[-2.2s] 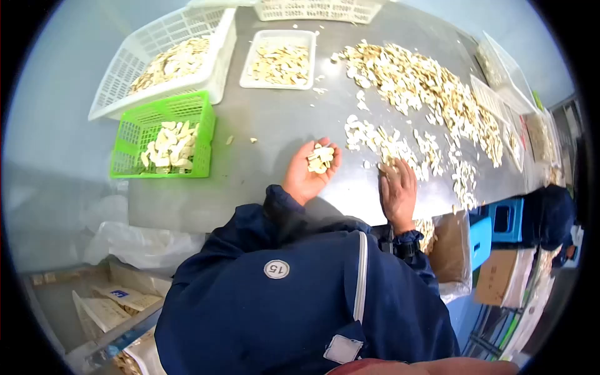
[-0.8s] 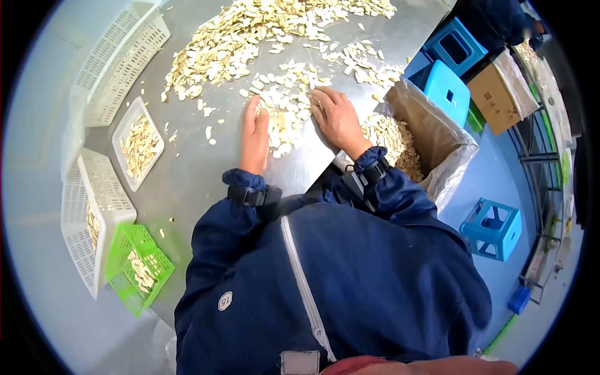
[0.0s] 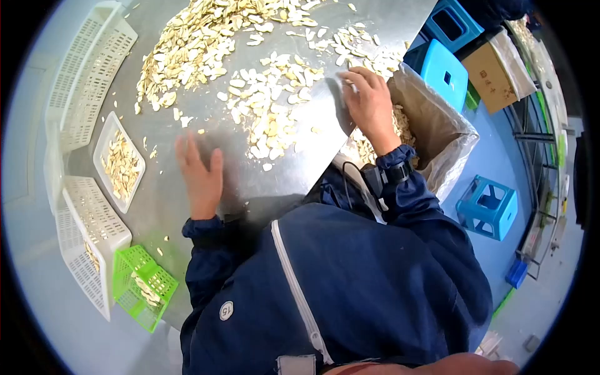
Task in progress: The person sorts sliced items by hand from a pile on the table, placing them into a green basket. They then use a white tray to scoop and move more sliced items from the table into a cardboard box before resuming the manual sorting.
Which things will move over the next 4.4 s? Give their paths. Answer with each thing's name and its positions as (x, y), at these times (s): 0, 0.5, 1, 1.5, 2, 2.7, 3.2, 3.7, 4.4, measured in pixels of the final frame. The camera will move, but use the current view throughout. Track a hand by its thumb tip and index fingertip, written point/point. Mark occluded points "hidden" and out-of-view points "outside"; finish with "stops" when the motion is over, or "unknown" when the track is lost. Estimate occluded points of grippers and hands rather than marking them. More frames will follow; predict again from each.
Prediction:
left hand: (219, 153)/(192, 133) (279, 148)/(264, 117) (268, 138)/(254, 114) (208, 159)/(212, 153) (242, 143)/(248, 139) (221, 147)/(226, 142) (225, 145)/(231, 142) (227, 147)/(235, 141) (221, 145)/(223, 143)
right hand: (345, 87)/(344, 78) (323, 91)/(317, 85) (315, 99)/(311, 91) (251, 162)/(241, 148) (303, 121)/(304, 107) (222, 123)/(209, 106) (366, 85)/(369, 70) (354, 55)/(357, 46) (296, 1)/outside

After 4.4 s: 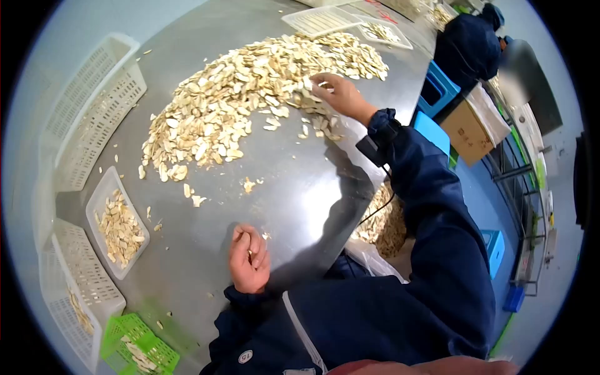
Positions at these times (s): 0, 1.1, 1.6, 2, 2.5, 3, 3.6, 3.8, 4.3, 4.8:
shallow white plastic tray: (322, 20) (340, 4) (415, 58) (354, 38) (313, 33) (331, 13) (252, 35) (251, 42) (302, 19) (182, 61)
handful of pale slices: (250, 256) hidden hidden (221, 250) hidden hidden hidden (220, 242) stops
large pile of pale slices: (239, 89) (239, 89) (239, 89) (242, 85) (238, 101) (236, 101) (239, 107) (238, 110) (224, 135) (207, 134)
left hand: (243, 233)/(247, 232) (203, 232)/(208, 226) (208, 230)/(212, 224) (210, 227)/(212, 222) (212, 227)/(214, 222) (205, 228)/(208, 222) (207, 225)/(212, 220) stops
right hand: (315, 88)/(313, 78) (367, 18)/(373, 16) (441, 69)/(442, 66) (378, 62)/(377, 57) (370, 60)/(363, 41) (345, 21)/(349, 21) (302, 40)/(288, 31) (308, 49)/(289, 35) (349, 28)/(340, 16) (235, 43)/(218, 40)

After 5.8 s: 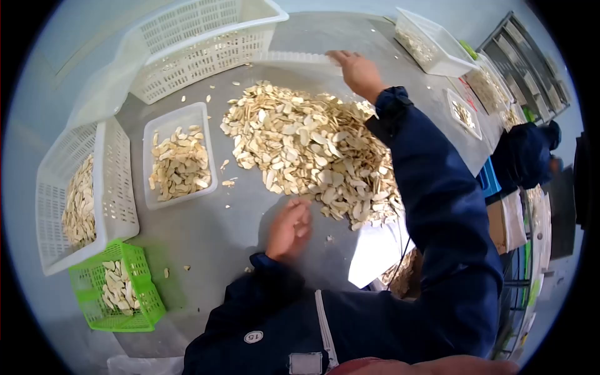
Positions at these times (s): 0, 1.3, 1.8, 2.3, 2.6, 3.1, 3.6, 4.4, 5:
shallow white plastic tray: (295, 62) (366, 112) (443, 166) (481, 182) (455, 199) (453, 163) (453, 170) stops
large pile of pale slices: (309, 148) (338, 170) (345, 171) (345, 171) (338, 167) (327, 164) stops
left hand: (302, 205)/(306, 203) (335, 242)/(341, 243) (336, 239)/(342, 240) (338, 239)/(342, 240) (338, 238)/(342, 239) (338, 238)/(344, 238) (345, 241)/(350, 243) (352, 241)/(360, 246) (345, 235)/(355, 240)
right hand: (347, 66)/(329, 53) (410, 130)/(398, 113) (448, 199)/(452, 187) (476, 205)/(479, 199) (448, 222)/(453, 200) (467, 187)/(463, 183) (402, 217)/(399, 206) (397, 206)/(396, 198) (394, 224)/(396, 219)

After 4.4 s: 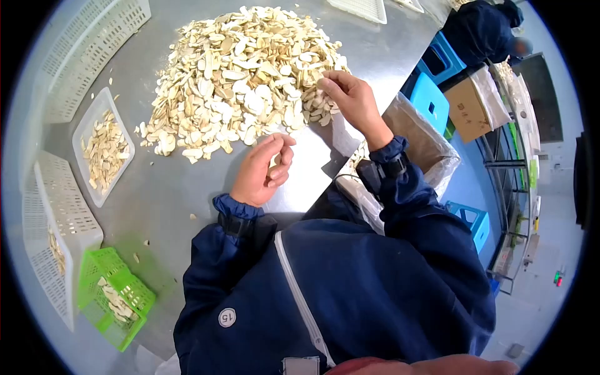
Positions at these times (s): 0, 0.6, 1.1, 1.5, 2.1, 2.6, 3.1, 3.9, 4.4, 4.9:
handful of pale slices: (276, 160) (269, 156) (271, 161) (276, 161) (280, 159) (278, 165) (278, 167) (271, 168) (275, 171) (279, 175)
left hand: (278, 140)/(291, 143) (267, 136)/(282, 138) (269, 137)/(287, 134) (279, 140)/(295, 144) (274, 132)/(297, 132) (283, 144)/(293, 142) (281, 146)/(293, 143) (277, 147)/(286, 146) (112, 193)/(107, 196) (205, 174)/(201, 169)
right hand: (321, 84)/(320, 77) (327, 105)/(328, 99) (340, 89)/(340, 85) (344, 92)/(346, 88) (322, 107)/(320, 103) (349, 93)/(350, 86) (324, 78)/(325, 73) (308, 131)/(303, 118) (298, 150)/(291, 146) (300, 141)/(296, 131)

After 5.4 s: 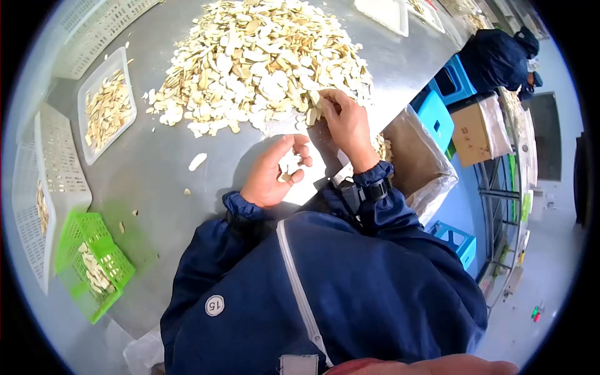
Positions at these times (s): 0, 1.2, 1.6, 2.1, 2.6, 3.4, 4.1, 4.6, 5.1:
left hand: (287, 138)/(304, 141) (290, 138)/(304, 153) (291, 137)/(304, 154) (292, 139)/(305, 155) (292, 136)/(311, 147) (298, 143)/(309, 153) (297, 142)/(307, 153) (292, 137)/(315, 143) (298, 142)/(309, 153)
right hand: (323, 102)/(323, 95) (319, 116)/(316, 112) (332, 119)/(328, 111) (346, 95)/(345, 91) (334, 123)/(327, 117) (367, 106)/(362, 98) (337, 103)/(336, 96) (336, 146)/(333, 139) (339, 117)/(337, 106)

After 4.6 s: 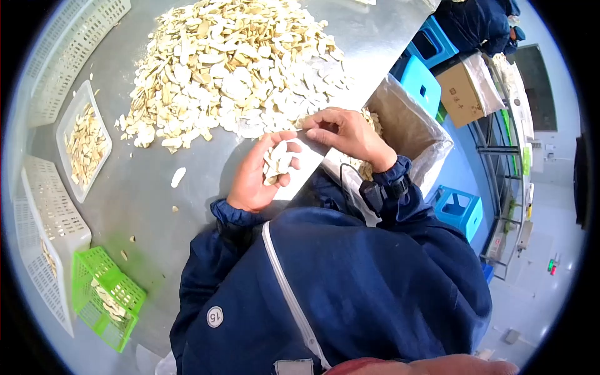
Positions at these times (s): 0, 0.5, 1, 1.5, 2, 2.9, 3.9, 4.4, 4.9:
left hand: (264, 134)/(290, 135) (271, 139)/(285, 147) (289, 168)/(291, 144) (281, 167)/(282, 158) (271, 138)/(284, 144) (269, 139)/(282, 144) (269, 138)/(282, 143) (269, 137)/(282, 145) (277, 148)/(287, 151)
right hand: (313, 135)/(309, 127) (312, 102)/(307, 91) (286, 107)/(283, 102) (149, 215)/(126, 201) (338, 120)/(333, 110) (308, 78)/(306, 70) (312, 86)/(311, 78) (287, 61)/(285, 57) (280, 42)/(281, 36)

